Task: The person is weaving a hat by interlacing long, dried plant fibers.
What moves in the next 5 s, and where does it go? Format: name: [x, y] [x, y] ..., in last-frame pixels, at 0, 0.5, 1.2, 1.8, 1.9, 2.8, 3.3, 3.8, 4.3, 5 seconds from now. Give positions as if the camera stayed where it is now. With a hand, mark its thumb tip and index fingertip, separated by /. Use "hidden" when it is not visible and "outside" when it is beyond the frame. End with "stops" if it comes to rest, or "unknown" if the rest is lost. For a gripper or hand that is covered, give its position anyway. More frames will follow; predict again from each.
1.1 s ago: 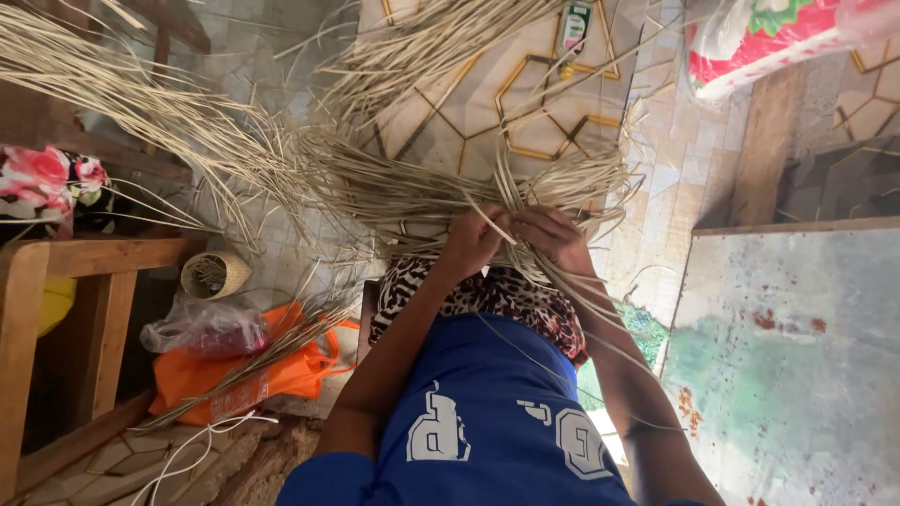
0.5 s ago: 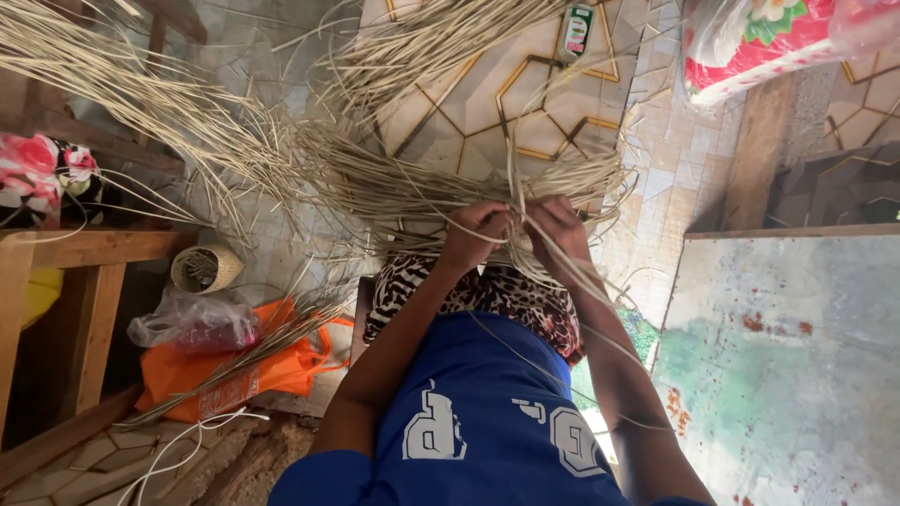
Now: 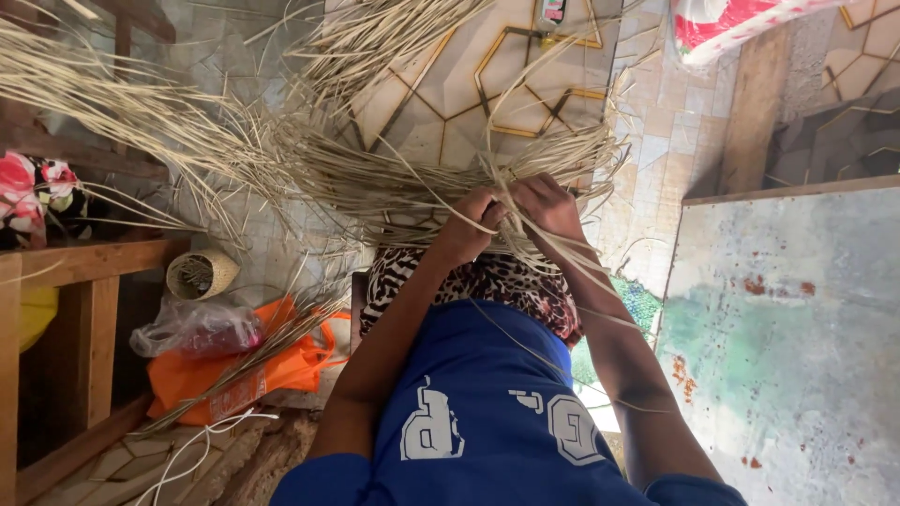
left hand: [498, 199]/[502, 204] [490, 198]/[499, 200] [491, 196]/[500, 200] [494, 202]/[499, 199] [492, 197]/[497, 194] [502, 212]/[498, 214] [504, 201]/[499, 198] [410, 108]/[414, 110] [491, 205]/[474, 197] [508, 193]/[498, 186]
right hand: [502, 198]/[504, 191] [509, 217]/[506, 210] [509, 221]/[509, 213] [511, 203]/[514, 205] [507, 215]/[505, 209] [508, 201]/[508, 196] [476, 256]/[494, 209] [505, 249]/[511, 250] [519, 226]/[528, 217] [541, 213]/[531, 199]

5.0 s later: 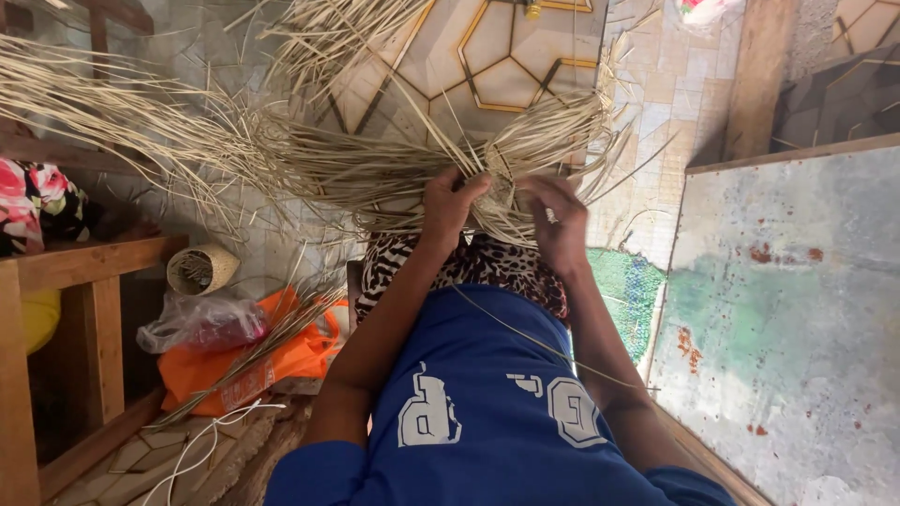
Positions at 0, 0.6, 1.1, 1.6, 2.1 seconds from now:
left hand: [493, 175]/[484, 169] [486, 174]/[472, 166] [479, 162]/[476, 187] [458, 194]/[461, 196] [458, 188]/[461, 194]
right hand: [527, 195]/[515, 181] [487, 178]/[487, 169] [368, 335]/[342, 334] [497, 186]/[499, 170] [500, 215]/[500, 170]

